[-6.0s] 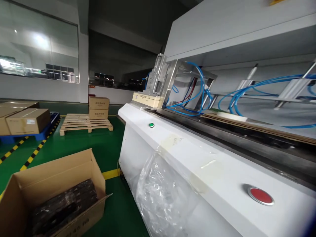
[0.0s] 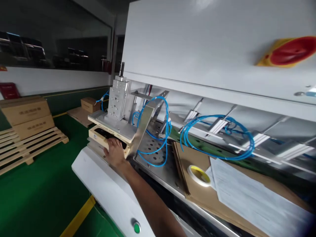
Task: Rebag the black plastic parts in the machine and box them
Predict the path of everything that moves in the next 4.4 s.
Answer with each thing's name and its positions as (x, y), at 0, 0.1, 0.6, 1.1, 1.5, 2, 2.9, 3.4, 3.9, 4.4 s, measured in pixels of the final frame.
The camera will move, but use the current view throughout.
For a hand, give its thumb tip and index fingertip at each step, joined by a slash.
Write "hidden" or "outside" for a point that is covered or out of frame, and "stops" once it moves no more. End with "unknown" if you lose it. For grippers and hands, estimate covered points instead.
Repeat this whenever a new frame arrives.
black plastic switch panel: (108, 136) (108, 136) (109, 137) outside (143, 231) outside outside stops
right hand: (104, 147)/(107, 140) (104, 136)/(108, 134) (103, 134)/(105, 133) outside/(100, 226) outside outside outside outside outside outside

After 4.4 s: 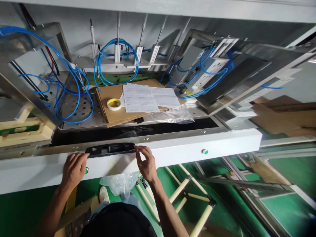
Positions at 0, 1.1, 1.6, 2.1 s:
left hand: (85, 158)/(90, 154) (86, 151)/(88, 149) (104, 161)/(107, 151) (102, 159)/(106, 149)
right hand: (137, 150)/(132, 145) (104, 157)/(106, 142) (104, 161)/(107, 145) (110, 160)/(106, 154)

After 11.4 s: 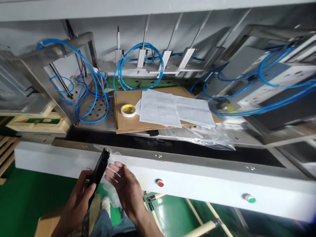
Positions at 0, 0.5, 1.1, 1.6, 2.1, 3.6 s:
black plastic switch panel: (98, 174) (94, 165) (91, 155) (93, 153) (92, 151) (87, 155)
clear plastic bag: (109, 176) (131, 152) (124, 152) stops
right hand: (126, 162)/(116, 163) (148, 162)/(144, 160) (146, 173)/(149, 173) (102, 171)/(104, 161) (101, 190)/(96, 181) (117, 161)/(118, 153)

